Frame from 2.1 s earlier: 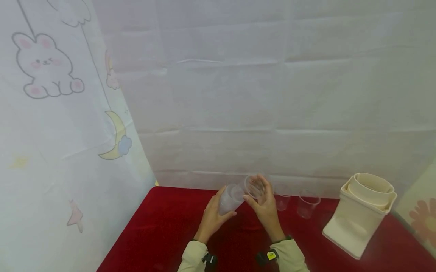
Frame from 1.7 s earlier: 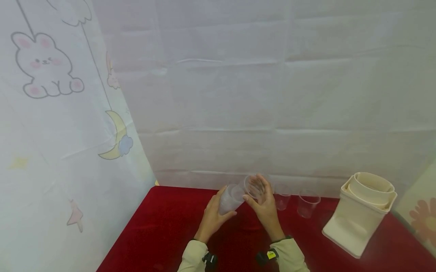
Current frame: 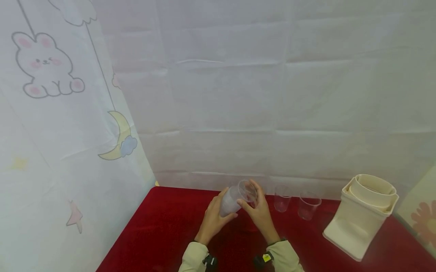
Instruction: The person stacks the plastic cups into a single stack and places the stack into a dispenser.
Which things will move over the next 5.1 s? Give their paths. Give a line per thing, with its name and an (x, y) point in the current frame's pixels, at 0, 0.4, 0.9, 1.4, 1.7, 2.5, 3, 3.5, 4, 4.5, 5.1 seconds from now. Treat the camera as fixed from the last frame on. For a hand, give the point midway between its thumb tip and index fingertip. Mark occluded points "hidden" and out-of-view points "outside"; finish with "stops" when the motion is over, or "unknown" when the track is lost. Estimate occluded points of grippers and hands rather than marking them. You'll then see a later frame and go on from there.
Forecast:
clear plastic cup: (245, 192) (243, 193) (239, 194) (237, 194) (236, 195) (236, 195) hidden hidden hidden hidden hidden
right hand: (249, 192) (248, 192) (246, 194) (245, 195) (244, 196) (246, 196) (252, 193) (256, 191) (258, 191) (262, 190) (264, 190)

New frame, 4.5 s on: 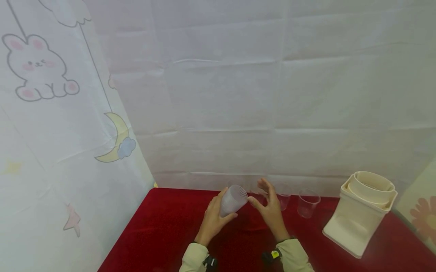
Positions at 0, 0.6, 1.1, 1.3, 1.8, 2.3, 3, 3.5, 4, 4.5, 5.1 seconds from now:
right hand: (260, 189) (262, 189) (265, 189) (266, 188) (268, 188) (270, 187) (273, 187) (276, 186) (279, 186) (281, 185) (285, 184)

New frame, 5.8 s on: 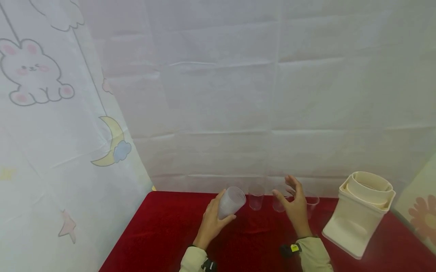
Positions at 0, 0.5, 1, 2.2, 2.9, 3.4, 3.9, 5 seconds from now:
right hand: (287, 185) (297, 184) (305, 184) (313, 186) (317, 186) (318, 190) (316, 193) (313, 197)

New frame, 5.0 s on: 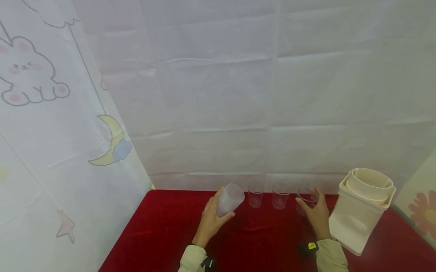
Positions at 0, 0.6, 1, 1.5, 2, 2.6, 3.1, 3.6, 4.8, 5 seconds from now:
clear plastic cup: (306, 200) (307, 198) (307, 197) (308, 195) (308, 192) (308, 190) (308, 188) (306, 187) (304, 184) (303, 184)
right hand: (313, 194) (314, 192) (315, 191) (315, 188) (316, 186) (316, 184) (316, 183) (315, 182) (313, 180) (311, 179)

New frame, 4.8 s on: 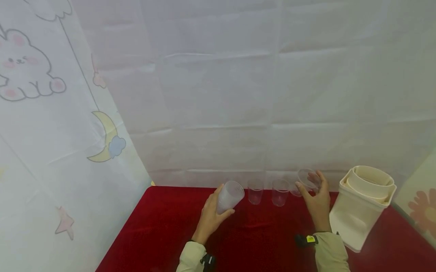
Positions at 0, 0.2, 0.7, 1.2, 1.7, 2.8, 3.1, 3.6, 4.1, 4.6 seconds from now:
clear plastic cup: (305, 182) (304, 181) (300, 181) (295, 180) (289, 179) (286, 178) (285, 178) (281, 177) (278, 178) (274, 178)
right hand: (313, 178) (312, 177) (309, 177) (304, 177) (298, 177) (295, 176) (294, 176) (291, 176) (287, 176) (283, 177)

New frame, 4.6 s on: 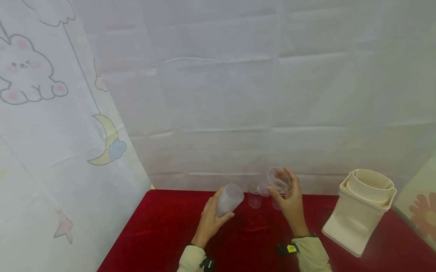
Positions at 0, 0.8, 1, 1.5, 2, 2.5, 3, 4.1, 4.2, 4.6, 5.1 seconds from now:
clear plastic cup: (274, 181) (269, 182) (267, 183) (265, 183) (263, 184) (260, 184) (255, 186) (248, 188) (247, 188) (246, 189) (245, 191)
right hand: (282, 180) (277, 181) (276, 182) (272, 182) (271, 183) (268, 183) (262, 186) (254, 188) (253, 188) (252, 189) (251, 191)

